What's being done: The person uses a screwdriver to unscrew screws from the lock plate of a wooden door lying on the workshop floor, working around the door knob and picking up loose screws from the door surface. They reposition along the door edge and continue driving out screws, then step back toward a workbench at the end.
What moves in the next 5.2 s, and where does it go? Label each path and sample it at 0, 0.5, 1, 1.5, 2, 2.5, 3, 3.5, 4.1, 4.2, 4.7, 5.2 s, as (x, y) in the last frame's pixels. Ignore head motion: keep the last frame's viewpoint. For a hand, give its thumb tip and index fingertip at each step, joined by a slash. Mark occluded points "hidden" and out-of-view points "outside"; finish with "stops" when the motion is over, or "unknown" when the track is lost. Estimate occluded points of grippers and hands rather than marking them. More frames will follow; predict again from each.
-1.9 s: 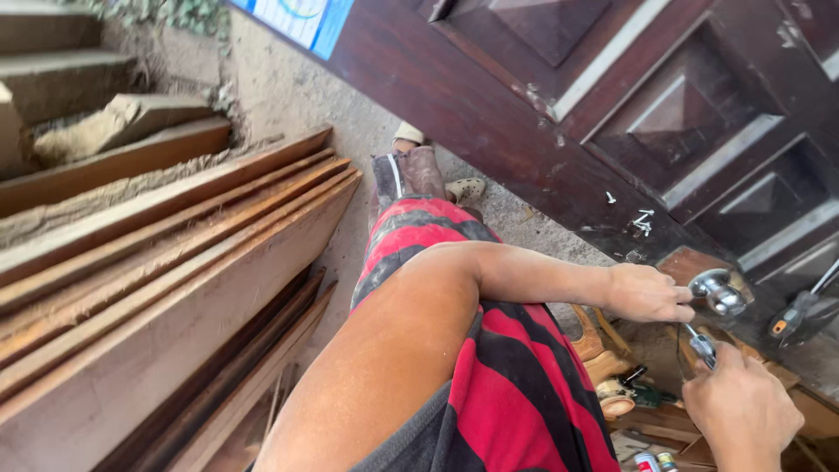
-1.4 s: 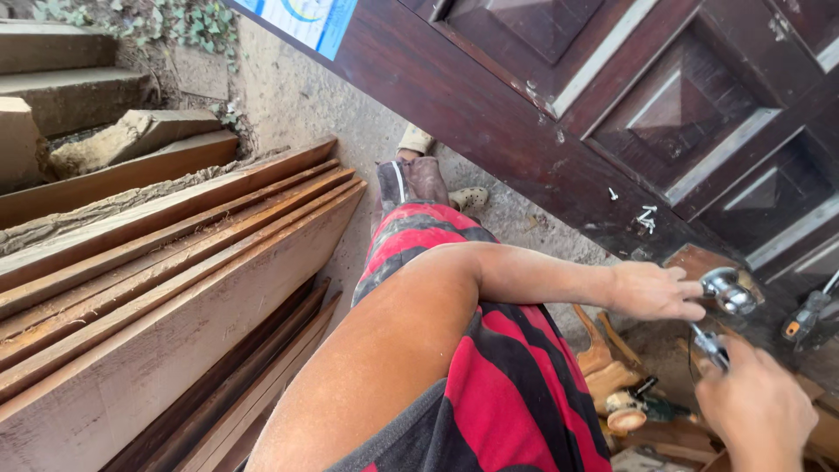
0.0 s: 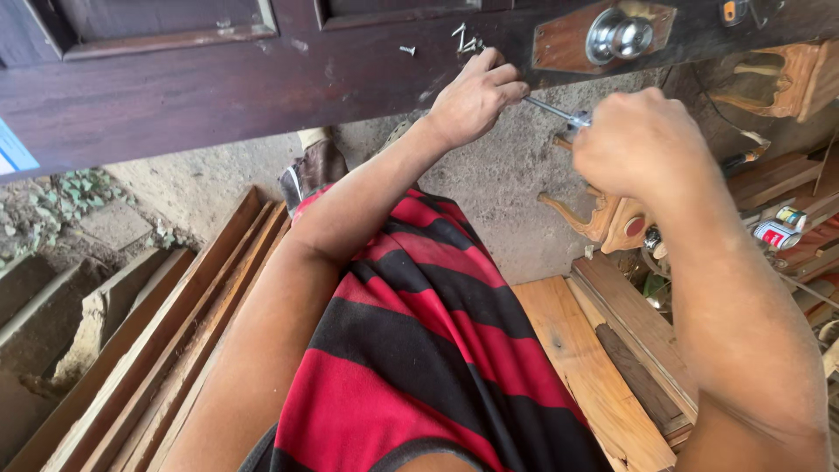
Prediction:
screwdriver with black and clear handle: (572, 118) (589, 99) (604, 81) (600, 77) (607, 79) (595, 86) (613, 87) (588, 85) (604, 87) (621, 73) (614, 79) (606, 78)
left hand: (515, 100)/(532, 86) (530, 82)/(547, 72) (527, 81)/(533, 73) (536, 83)/(543, 67) (532, 82)/(536, 74) (536, 84)/(537, 72) (536, 97)/(543, 63) (535, 83)/(531, 76) (535, 83)/(535, 71) (536, 82)/(536, 71) (533, 82)/(542, 75) (531, 83)/(531, 80)
right hand: (584, 142)/(595, 136) (599, 115)/(616, 95) (619, 92)/(635, 74) (640, 99)/(640, 75) (637, 91)/(660, 78) (622, 101)/(644, 80) (652, 108)/(662, 89) (626, 106)/(641, 75) (635, 107)/(652, 80) (646, 90)/(658, 89) (637, 88)/(641, 71) (634, 94)/(650, 58)

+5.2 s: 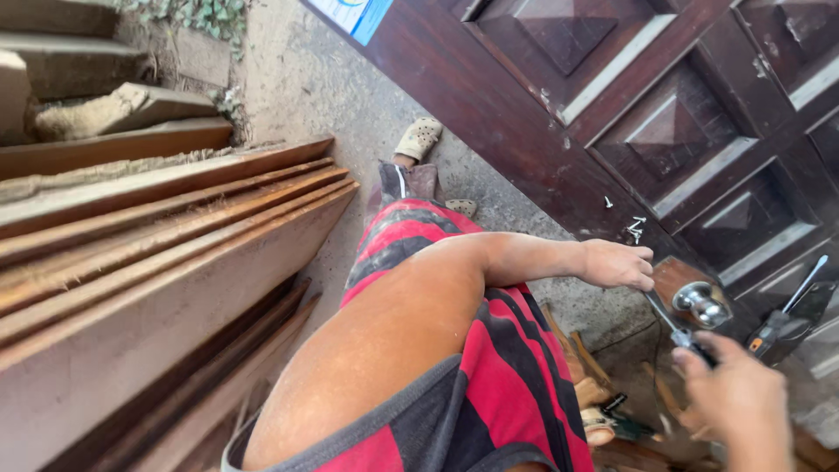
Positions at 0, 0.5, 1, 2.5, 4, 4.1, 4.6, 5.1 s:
screwdriver with black and clear handle: (678, 333) (668, 334) (639, 377) (593, 361) (654, 336) (657, 336) (669, 317) (672, 326)
left hand: (644, 298)/(644, 295) (646, 300)/(652, 294) (618, 272)/(642, 274) (600, 270)/(603, 266) (589, 263)/(596, 257) (591, 270)/(595, 262) (621, 283)/(626, 298) (629, 289)/(627, 305)
right hand: (690, 360)/(712, 347) (677, 365)/(689, 355) (631, 394)/(652, 391) (583, 372)/(592, 368) (648, 355)/(667, 351) (652, 353)/(669, 350) (670, 335)/(679, 321) (679, 346)/(671, 345)

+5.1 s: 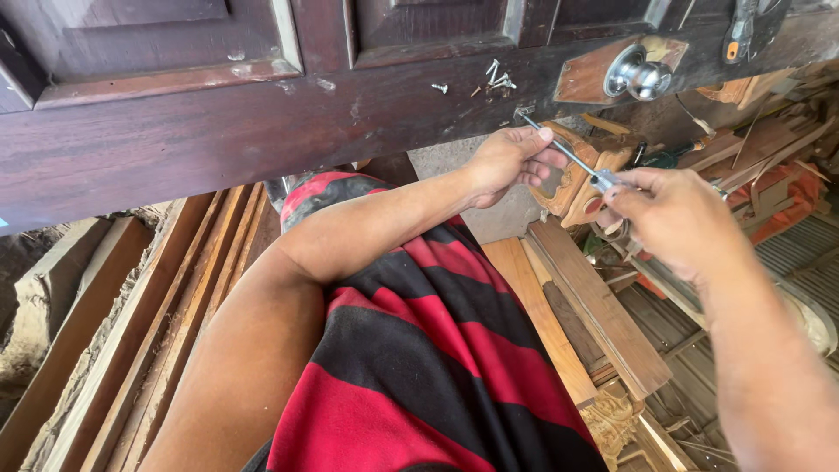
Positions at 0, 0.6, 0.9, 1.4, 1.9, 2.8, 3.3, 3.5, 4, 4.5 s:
screwdriver with black and clear handle: (593, 174) (599, 181) (597, 178) (603, 177) (594, 169) (594, 156) (599, 167) (599, 166) (605, 164) (608, 158)
left hand: (546, 132)/(554, 147) (551, 132)/(559, 146) (549, 129)/(560, 143) (547, 123)/(555, 141) (549, 141)/(565, 128) (547, 129)/(567, 117) (542, 138)/(551, 129) (542, 136)/(547, 130) (546, 134)/(547, 128) (548, 131)/(557, 127)
right hand: (607, 198)/(603, 191) (604, 202)/(604, 194) (607, 211)/(623, 181) (621, 208)/(626, 189) (600, 179)/(609, 161) (609, 179)/(622, 162) (609, 190)/(623, 182) (620, 189)/(631, 157) (622, 186)/(627, 175) (628, 194)/(637, 184)

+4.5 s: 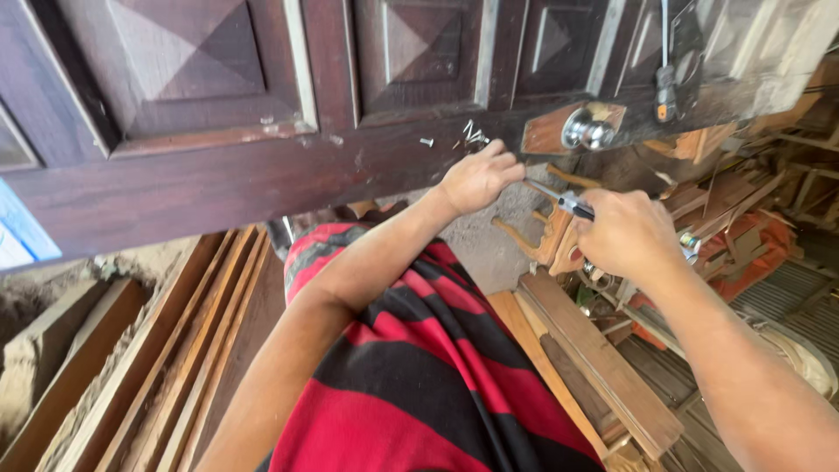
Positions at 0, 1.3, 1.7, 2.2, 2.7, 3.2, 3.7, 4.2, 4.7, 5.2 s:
screwdriver with black and clear handle: (564, 199) (545, 210) (541, 205) hidden hidden hidden (542, 202) (549, 202) (557, 195) (561, 197)
left hand: (512, 180)/(519, 176) (493, 191)/(526, 185) (488, 178)/(513, 182) (495, 185)/(513, 178) (540, 193)/(571, 180) (549, 212)/(562, 194) (472, 159)/(484, 153) (479, 167)/(482, 162) (509, 186)/(528, 170) (509, 180)/(519, 176)
right hand: (585, 228)/(592, 220) (541, 226)/(556, 206) (538, 216)/(548, 220) (537, 202)/(583, 162) (516, 215)/(583, 152) (528, 208)/(600, 151) (550, 222)/(563, 222) (552, 220)/(563, 220) (559, 211)/(575, 181) (574, 225)/(578, 207)

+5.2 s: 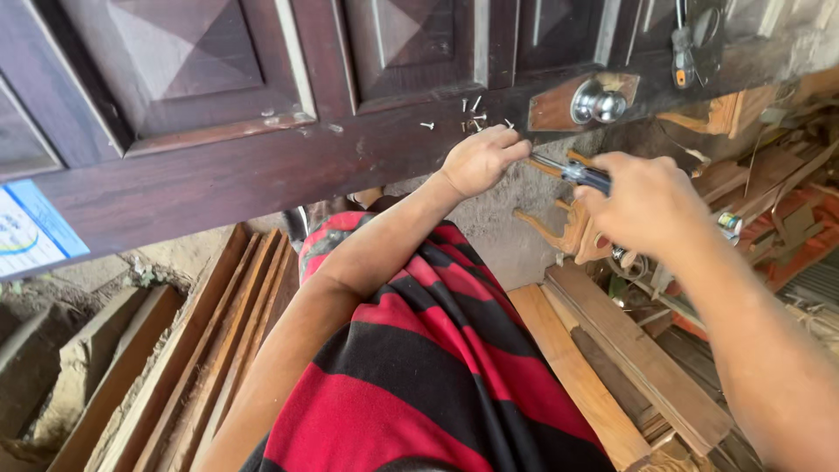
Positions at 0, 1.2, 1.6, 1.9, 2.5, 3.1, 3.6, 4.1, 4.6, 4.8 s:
screwdriver with black and clear handle: (570, 170) (561, 186) (571, 182) (573, 180) (578, 177) (582, 173) (587, 182) stops
left hand: (516, 159)/(526, 155) (511, 165)/(538, 161) (500, 155)/(516, 154) (508, 153)/(516, 152) (515, 164)/(528, 163) (520, 160)/(525, 150) (530, 166)/(542, 159) (531, 165)/(533, 146) (528, 167)/(529, 146) (499, 156)/(502, 133)
right hand: (586, 199)/(589, 180) (563, 190)/(587, 193) (561, 192)/(581, 194) (570, 201)/(583, 182) (562, 189)/(574, 174) (570, 196)/(601, 173) (596, 195)/(603, 174) (580, 188)/(589, 179) unknown

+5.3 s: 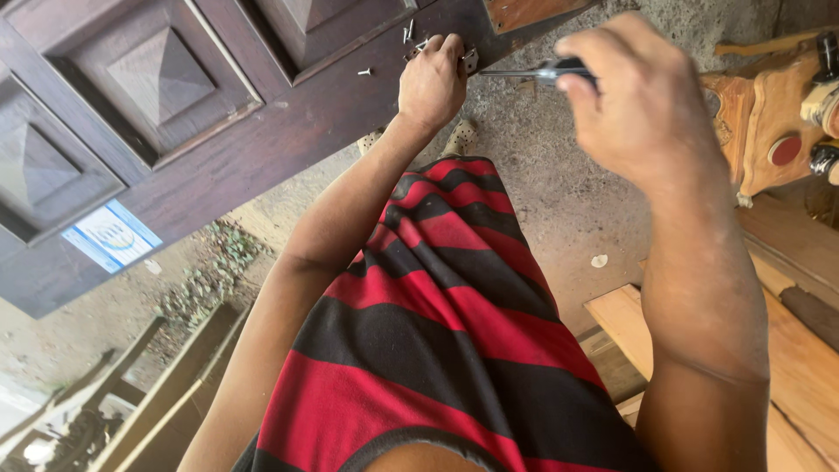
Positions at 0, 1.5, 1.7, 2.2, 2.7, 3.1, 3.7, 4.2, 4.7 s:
screwdriver with black and clear handle: (541, 72) (516, 85) (517, 88) (503, 103) (531, 60) outside outside outside (606, 16)
left hand: (461, 59)/(457, 51) (470, 68)/(456, 48) (476, 66)/(459, 49) (485, 61)/(466, 45) (502, 69)/(510, 43) (495, 25)/(507, 4) (513, 26)/(513, 20) (551, 19)/outside (555, 39)/(573, 15)
right hand: (565, 80)/(567, 54) (522, 114)/(526, 108) (525, 117)/(527, 111) (519, 137)/(513, 132) (555, 83)/(562, 45) (587, 8)/outside (583, 18)/outside (604, 6)/outside (616, 26)/(631, 0)

